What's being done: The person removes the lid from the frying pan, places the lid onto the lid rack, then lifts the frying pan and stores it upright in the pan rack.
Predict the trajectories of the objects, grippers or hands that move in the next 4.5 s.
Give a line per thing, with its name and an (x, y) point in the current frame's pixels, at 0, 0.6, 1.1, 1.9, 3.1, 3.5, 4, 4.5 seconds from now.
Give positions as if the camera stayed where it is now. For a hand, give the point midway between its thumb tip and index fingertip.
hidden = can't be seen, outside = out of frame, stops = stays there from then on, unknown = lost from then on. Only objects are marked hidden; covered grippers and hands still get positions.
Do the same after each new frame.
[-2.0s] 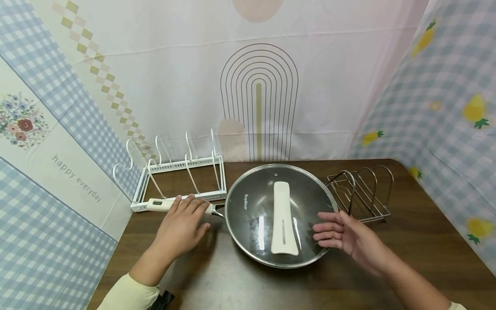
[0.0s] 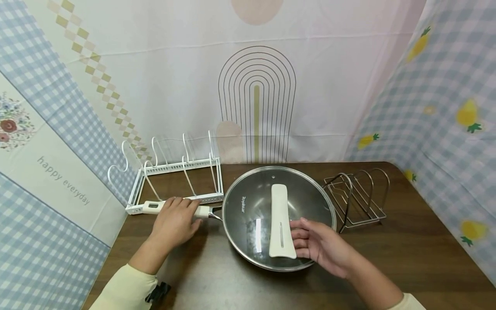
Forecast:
right hand: (293, 223) (283, 229) (277, 227) (274, 228) (271, 224) stops

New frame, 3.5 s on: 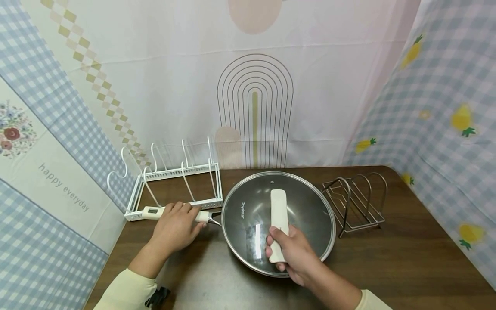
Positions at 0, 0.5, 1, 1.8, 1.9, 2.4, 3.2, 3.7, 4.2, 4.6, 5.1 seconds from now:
glass pan lid with cream handle: (279, 223) (278, 223) (278, 223) (279, 223) (278, 223) (279, 224) (283, 220) (286, 218) (291, 215) (296, 212) (301, 210)
right hand: (271, 229) (271, 229) (273, 228) (271, 228) (271, 227) (271, 226) (273, 226) (275, 227) (279, 227) (282, 227) (286, 224)

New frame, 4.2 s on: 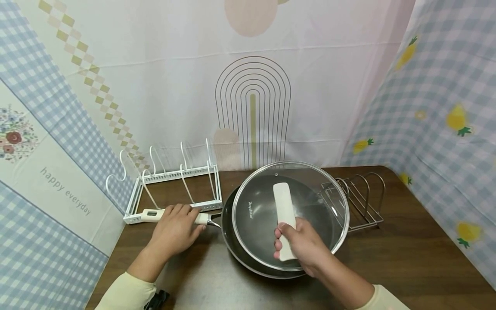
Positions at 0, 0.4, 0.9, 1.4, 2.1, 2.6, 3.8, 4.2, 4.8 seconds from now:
glass pan lid with cream handle: (290, 216) (295, 213) (300, 211) (304, 206) (311, 200) (314, 199) (317, 192) (318, 191) (321, 189)
left hand: (204, 216) (209, 217) (218, 219) (225, 224) (232, 228) (236, 228) (243, 229) (246, 230) (249, 229)
right hand: (278, 228) (281, 228) (285, 225) (289, 225) (293, 223) (296, 224) (301, 222) (303, 221) (305, 220)

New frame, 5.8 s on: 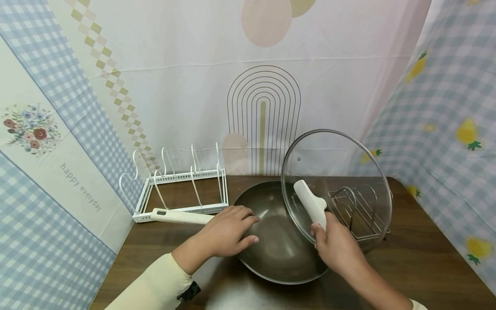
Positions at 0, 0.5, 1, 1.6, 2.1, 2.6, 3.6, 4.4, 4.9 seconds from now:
glass pan lid with cream handle: (336, 193) (338, 192) (341, 191) (344, 190) (347, 189) (347, 187) (352, 186) (358, 185) (363, 184)
left hand: (261, 228) (264, 227) (268, 226) (273, 225) (275, 225) (280, 224) (285, 224) (288, 224) (292, 225)
right hand: (317, 224) (319, 223) (322, 222) (324, 221) (326, 221) (326, 221) (329, 218) (334, 218) (337, 217)

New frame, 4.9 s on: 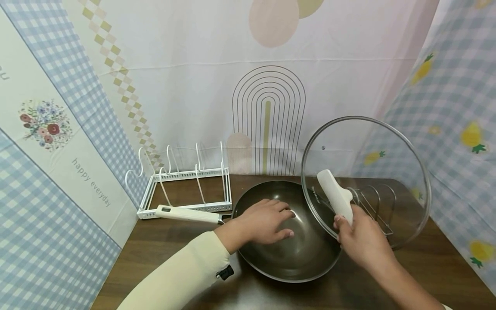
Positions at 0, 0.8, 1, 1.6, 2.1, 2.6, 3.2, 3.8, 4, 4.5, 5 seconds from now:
glass pan lid with cream handle: (365, 183) (371, 181) (373, 181) (377, 180) (379, 180) (380, 175) (381, 176) (385, 175) (386, 175) (389, 174) (392, 174)
left hand: (295, 223) (298, 223) (299, 223) (303, 223) (305, 223) (308, 218) (311, 218) (315, 216) (315, 216) (314, 215) (319, 213)
right hand: (339, 216) (344, 215) (345, 214) (348, 213) (350, 212) (352, 206) (354, 206) (356, 205) (357, 205) stops

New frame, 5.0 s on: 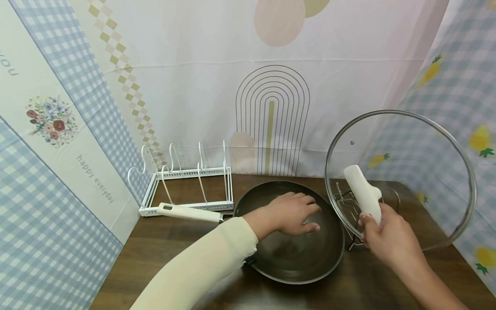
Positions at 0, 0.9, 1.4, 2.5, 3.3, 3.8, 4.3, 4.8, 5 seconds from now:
glass pan lid with cream handle: (400, 181) (403, 181) (405, 180) (416, 178) (417, 176) (422, 175) (427, 172) (430, 170) (432, 170)
left hand: (321, 218) (328, 216) (330, 215) (334, 215) (335, 215) (336, 215) (339, 216) stops
right hand: (364, 213) (368, 213) (369, 213) (377, 211) (379, 207) (382, 206) (385, 205) stops

